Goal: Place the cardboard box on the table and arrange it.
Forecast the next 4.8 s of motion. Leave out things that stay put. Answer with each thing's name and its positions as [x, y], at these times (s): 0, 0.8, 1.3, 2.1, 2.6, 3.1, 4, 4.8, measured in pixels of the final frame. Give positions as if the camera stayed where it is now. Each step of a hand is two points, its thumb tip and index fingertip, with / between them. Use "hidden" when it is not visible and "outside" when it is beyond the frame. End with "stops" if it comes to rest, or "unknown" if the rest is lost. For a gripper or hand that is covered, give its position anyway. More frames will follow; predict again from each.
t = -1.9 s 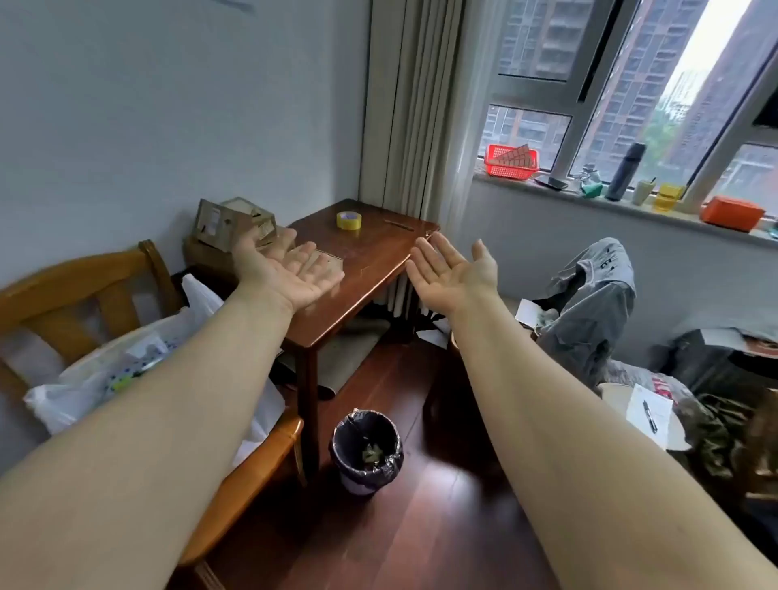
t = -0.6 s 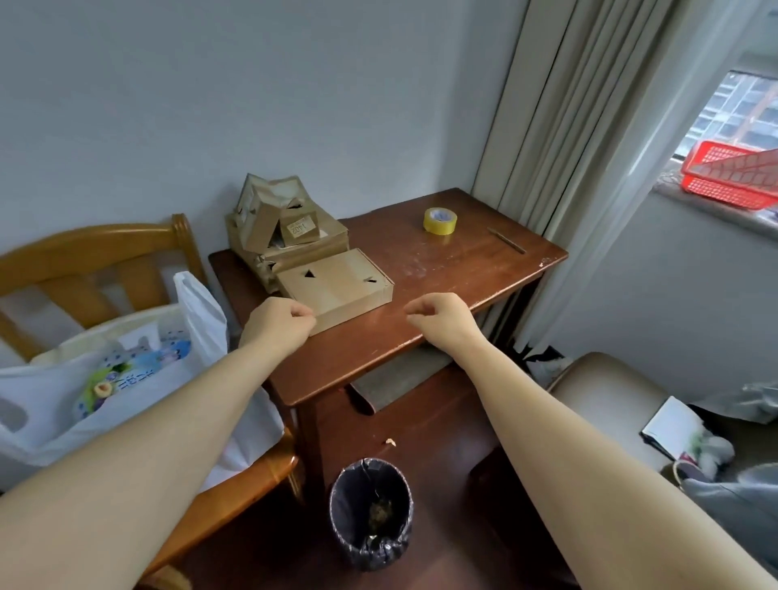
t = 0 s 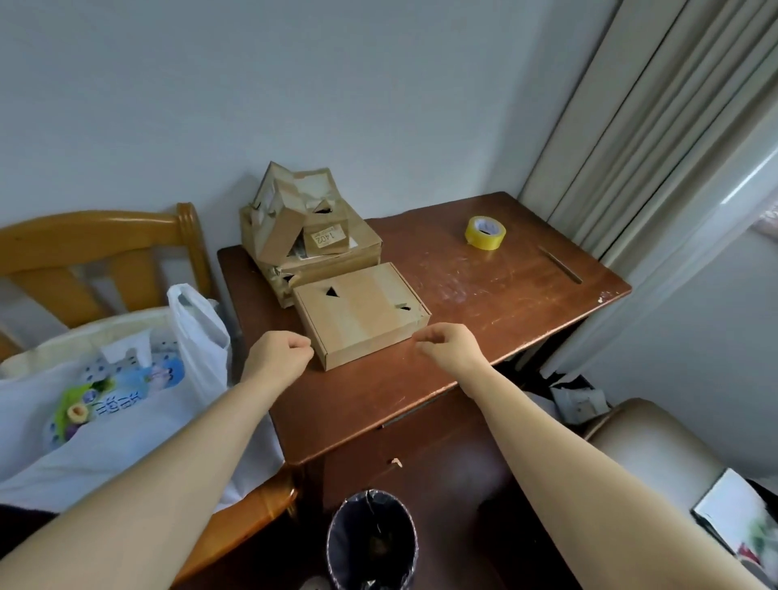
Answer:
flat cardboard box: [361, 310] [366, 304] [383, 307] [457, 278] [450, 277] [426, 289] stops
left hand: [304, 347]/[308, 337] [318, 323]/[295, 318] [352, 337]/[337, 343] [433, 308]/[410, 303] [442, 302]/[417, 284] [473, 302]/[459, 282] [445, 336]/[438, 313] [441, 341]/[441, 313]
right hand: [422, 346]/[413, 338] [419, 290]/[413, 279] [439, 303]/[418, 300] [508, 285]/[488, 272] [499, 280]/[478, 265] [505, 293]/[473, 277] [487, 306]/[454, 283] [485, 302]/[453, 287]

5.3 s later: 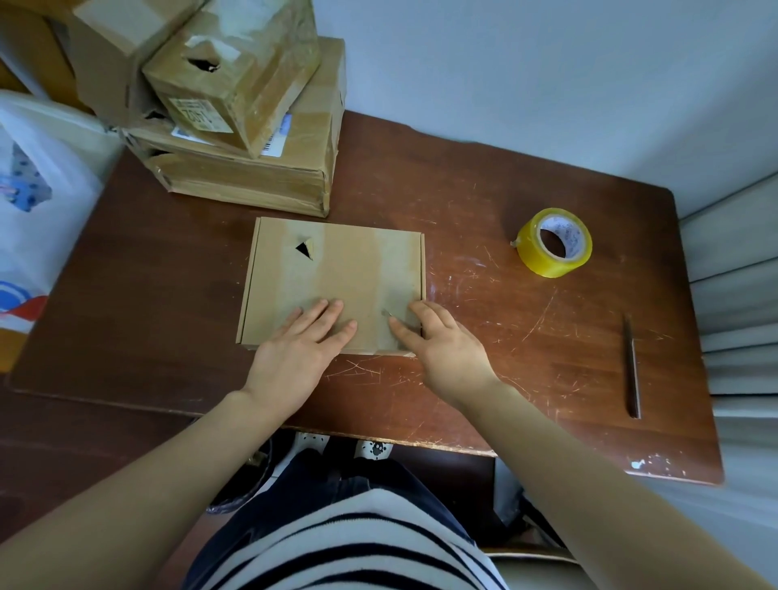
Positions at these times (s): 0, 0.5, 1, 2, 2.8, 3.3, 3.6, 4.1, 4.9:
left hand: [314, 361]/[340, 327] [316, 367]/[342, 330] [317, 290]/[243, 245] [319, 295]/[244, 247] [309, 305]/[245, 246] [311, 303]/[243, 246] [316, 300]/[243, 246] [313, 241]/[256, 234] [343, 251]/[329, 205]
right hand: [429, 354]/[389, 307] [422, 352]/[390, 311] [351, 290]/[332, 249] [306, 294]/[300, 243] [296, 302]/[299, 235] [297, 302]/[299, 237] [301, 296]/[297, 239] [327, 260]/[330, 223] [472, 257]/[475, 229]

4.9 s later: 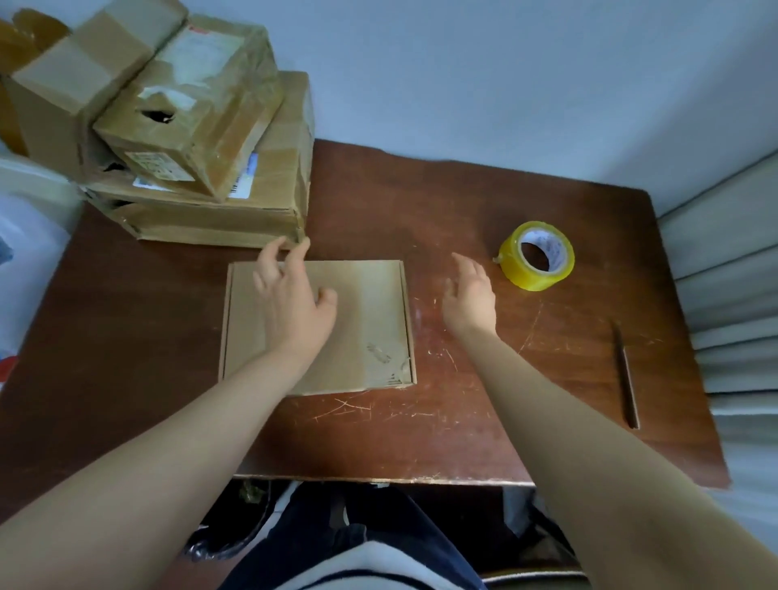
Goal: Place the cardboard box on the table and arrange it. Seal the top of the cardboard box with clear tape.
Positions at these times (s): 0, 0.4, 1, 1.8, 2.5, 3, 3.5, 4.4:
yellowish tape roll: [536, 255] [538, 253] [463, 232] [412, 222] [428, 212] [409, 204] [403, 200] [400, 190]
left hand: [321, 289]/[302, 244] [390, 275]/[398, 241] [413, 244]/[433, 239] [352, 245]/[362, 250] [367, 220]/[377, 227] [378, 218]/[369, 176] [364, 211]/[384, 158] [353, 190]/[348, 198]
right hand: [454, 281]/[455, 252] [522, 282]/[531, 259] [450, 282]/[452, 258] [404, 276]/[405, 249] [408, 264]/[409, 242] [394, 250]/[399, 231] [388, 254]/[388, 228] [383, 243]/[391, 231]

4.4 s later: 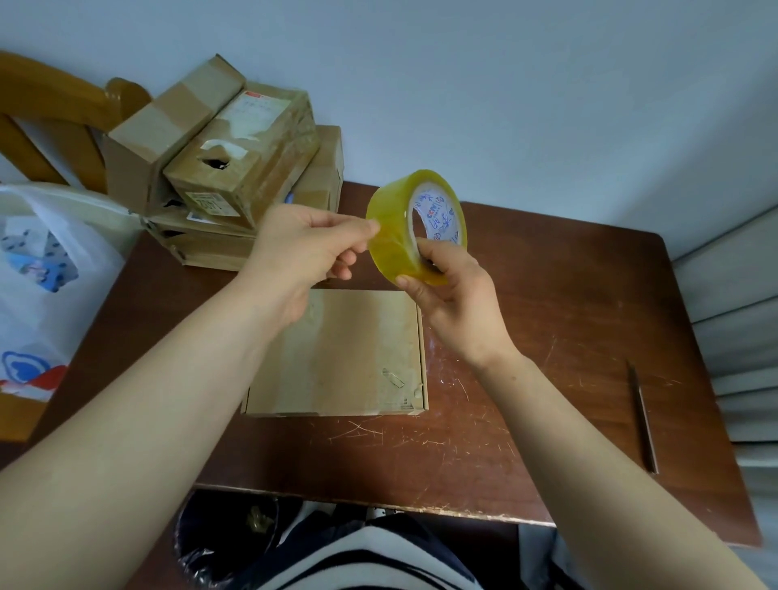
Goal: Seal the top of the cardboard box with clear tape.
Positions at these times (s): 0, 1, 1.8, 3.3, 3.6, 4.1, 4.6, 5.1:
yellowish tape roll: [417, 229] [412, 283] [465, 398] [549, 389] [557, 392] [555, 378] [550, 376] [548, 384]
slim metal knife: [643, 417] [643, 417] [643, 417] [643, 417] [643, 417] [648, 409] [649, 410] [603, 374]
left hand: [376, 228]/[372, 235] [376, 220]/[377, 223] [413, 351]/[410, 346] [471, 339]/[468, 339] [490, 337]/[491, 338] [494, 331]/[496, 335] [479, 332]/[484, 332] [475, 335]/[477, 337]
right hand: [400, 274]/[408, 264] [410, 280]/[409, 279] [432, 357]/[456, 355] [521, 368]/[519, 360] [531, 368]/[535, 358] [644, 420]/[654, 405] [617, 418]/[615, 406] [553, 378]/[565, 388]

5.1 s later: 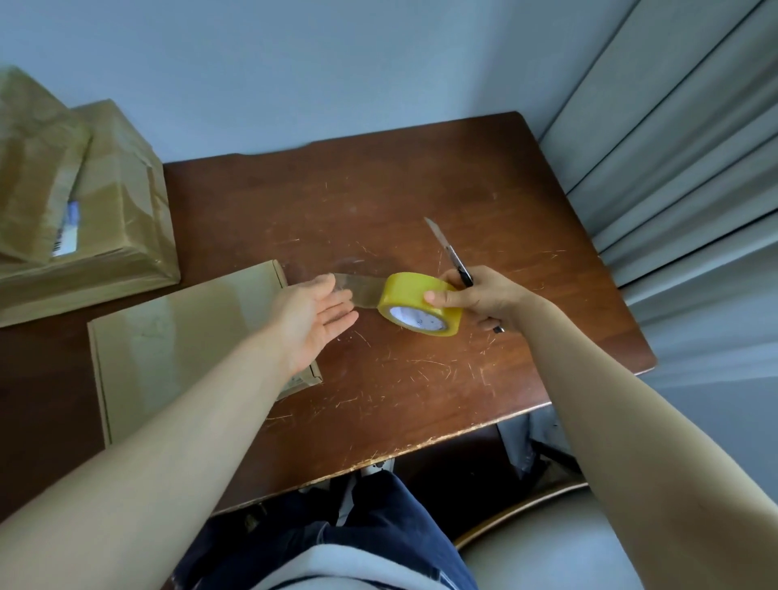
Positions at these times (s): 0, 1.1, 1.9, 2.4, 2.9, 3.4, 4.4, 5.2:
yellowish tape roll: [421, 304] [474, 305] [463, 300] stops
slim metal knife: [464, 275] [457, 263] [409, 317] [389, 348] [406, 339] [400, 332] [404, 341] [387, 366]
left hand: [335, 284]/[339, 285] [342, 300]/[343, 301] [344, 302]/[339, 306] [338, 303]/[340, 308] [338, 302]/[341, 303] [339, 300]/[346, 297] [346, 303]/[351, 299] [289, 295]/[292, 292]
right hand: [421, 297]/[437, 302] [458, 263]/[460, 275] [401, 316]/[397, 300] [387, 342]/[381, 344] [403, 328]/[403, 326] [404, 331]/[400, 325] [406, 338]/[407, 330] [375, 324]/[366, 322]

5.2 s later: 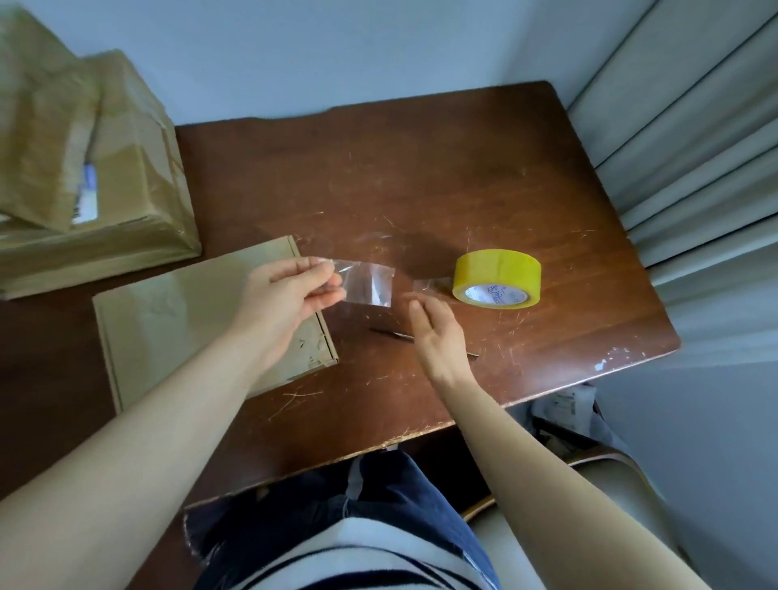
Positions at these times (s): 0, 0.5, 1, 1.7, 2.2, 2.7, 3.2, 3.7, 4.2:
strip of clear tape: [363, 283] [302, 374] [289, 353] [286, 353] stops
left hand: [330, 270]/[333, 267] [266, 372]/[271, 369] [239, 336]/[256, 344] [240, 333]/[255, 342] [242, 335]/[256, 342] [234, 332]/[255, 341] [247, 371]/[249, 311] [286, 410]/[248, 339] [273, 373]/[263, 325]
right hand: [411, 301]/[400, 300] [316, 365]/[322, 360] [295, 339]/[304, 338] [298, 328]/[310, 322] [276, 375]/[274, 324] [274, 397]/[268, 337] [294, 383]/[274, 317] [293, 380]/[289, 319] [306, 362]/[296, 314]

